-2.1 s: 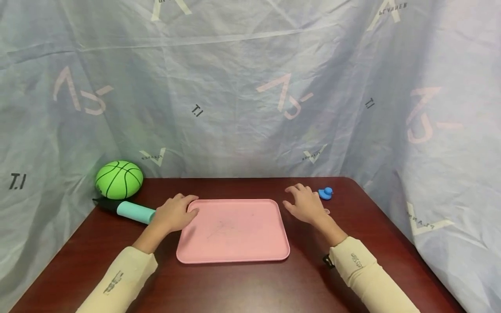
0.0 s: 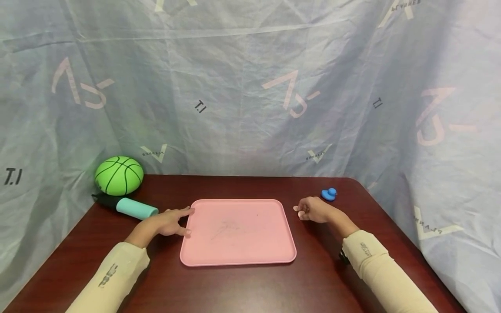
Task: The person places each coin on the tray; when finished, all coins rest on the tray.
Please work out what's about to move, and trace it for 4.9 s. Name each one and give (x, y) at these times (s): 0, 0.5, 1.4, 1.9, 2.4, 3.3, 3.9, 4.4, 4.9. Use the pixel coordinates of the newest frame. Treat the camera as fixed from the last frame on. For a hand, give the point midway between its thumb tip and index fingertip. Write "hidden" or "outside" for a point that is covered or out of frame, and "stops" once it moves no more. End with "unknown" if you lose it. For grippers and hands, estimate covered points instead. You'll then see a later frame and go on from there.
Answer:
copper coin: (301, 215) (301, 216) (270, 209) (253, 210) (240, 210) (221, 211) stops
right hand: (302, 216) (304, 218) (272, 209) (254, 214) (242, 213) (223, 212) stops

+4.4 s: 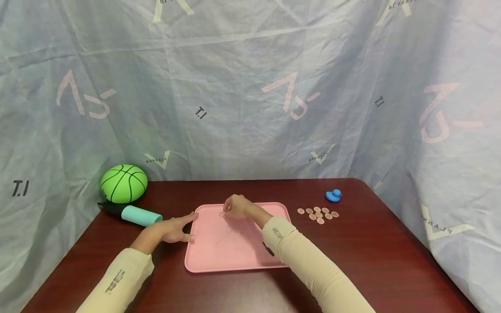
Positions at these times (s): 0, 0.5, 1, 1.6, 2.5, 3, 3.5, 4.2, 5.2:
copper coin: (301, 210) (301, 210) (301, 210) (301, 210) (301, 210) (300, 211) (300, 210) (300, 210) (288, 205)
right hand: (225, 214) (227, 215) (239, 213) (265, 210) (303, 208) (302, 211) (303, 212) (302, 212) (290, 206)

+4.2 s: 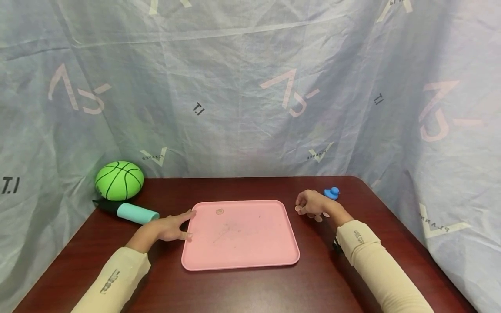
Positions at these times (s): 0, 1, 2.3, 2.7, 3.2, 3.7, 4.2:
copper coin: (298, 208) (286, 203) (241, 208) (235, 210) (228, 211) stops
right hand: (300, 210) (288, 204) (243, 210) (236, 211) (230, 213) stops

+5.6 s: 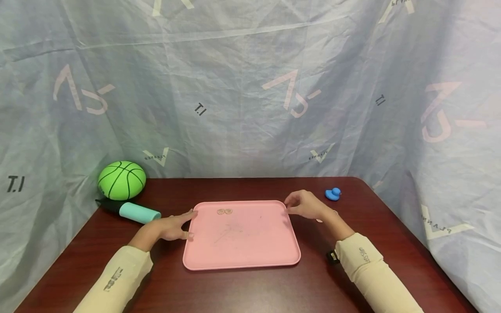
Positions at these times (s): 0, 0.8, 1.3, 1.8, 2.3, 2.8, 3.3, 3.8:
right hand: (289, 208) (312, 208) (310, 210) (310, 211) (309, 211) (310, 211) (306, 211) (305, 213)

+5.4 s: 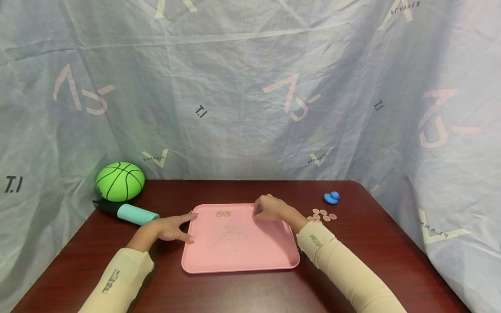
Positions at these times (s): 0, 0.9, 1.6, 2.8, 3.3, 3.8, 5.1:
copper coin: (255, 214) (245, 212) (236, 213) stops
right hand: (258, 217) (246, 215) (238, 214) (248, 212) (270, 208) (298, 212) (313, 221)

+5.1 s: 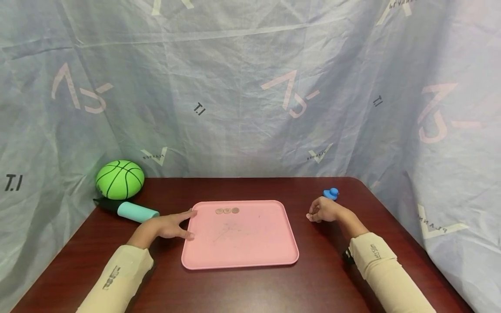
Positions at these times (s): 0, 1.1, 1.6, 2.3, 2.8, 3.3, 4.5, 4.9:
copper coin: (309, 216) (307, 216) (296, 213) (273, 207) (259, 209) (251, 209) (243, 209) (243, 210)
right hand: (312, 217) (309, 218) (299, 214) (275, 207) (261, 210) (253, 211) (246, 211) (248, 211)

